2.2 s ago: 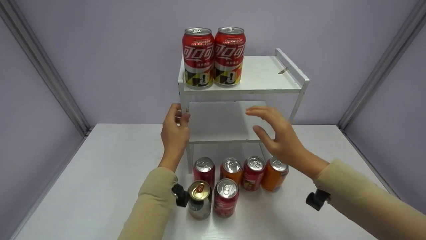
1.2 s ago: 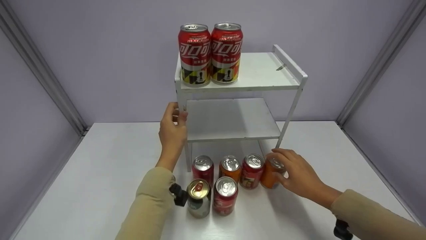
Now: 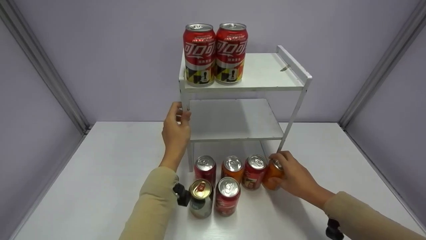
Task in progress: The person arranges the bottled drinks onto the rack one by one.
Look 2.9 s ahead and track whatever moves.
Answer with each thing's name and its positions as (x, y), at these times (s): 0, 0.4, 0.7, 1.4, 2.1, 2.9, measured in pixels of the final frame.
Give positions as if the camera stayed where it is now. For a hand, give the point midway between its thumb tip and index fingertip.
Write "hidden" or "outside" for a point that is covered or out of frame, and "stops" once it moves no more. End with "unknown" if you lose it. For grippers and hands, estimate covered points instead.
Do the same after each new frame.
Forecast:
orange Fanta can: (274, 173) (278, 179) (283, 179) (289, 162) (301, 92) (280, 59)
right hand: (270, 167) (276, 173) (281, 173) (285, 155) (296, 78) (274, 42)

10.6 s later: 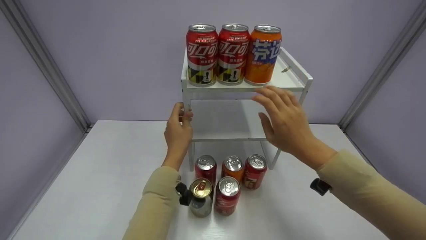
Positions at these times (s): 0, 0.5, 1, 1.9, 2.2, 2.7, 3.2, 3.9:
red Coca-Cola can: (254, 172) (254, 172) (254, 172) (251, 173) (252, 173) (253, 173) (255, 175) (267, 169)
right hand: (257, 104) (250, 151) (246, 166) (248, 167) (248, 168) (249, 169) (251, 170) (263, 160)

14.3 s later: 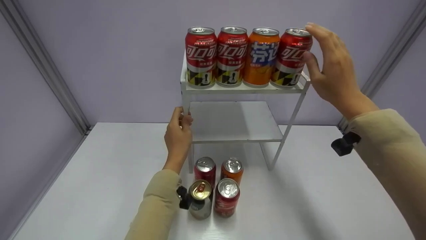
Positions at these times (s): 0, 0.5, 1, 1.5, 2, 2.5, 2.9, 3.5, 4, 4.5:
left hand: (190, 113) (190, 114) (190, 113) (189, 114) (189, 114) (189, 114) (192, 116) (189, 150) (206, 194) (209, 196)
right hand: (307, 41) (321, 71) (305, 109) (293, 130) (288, 134) (288, 131) (289, 132) (289, 135) stops

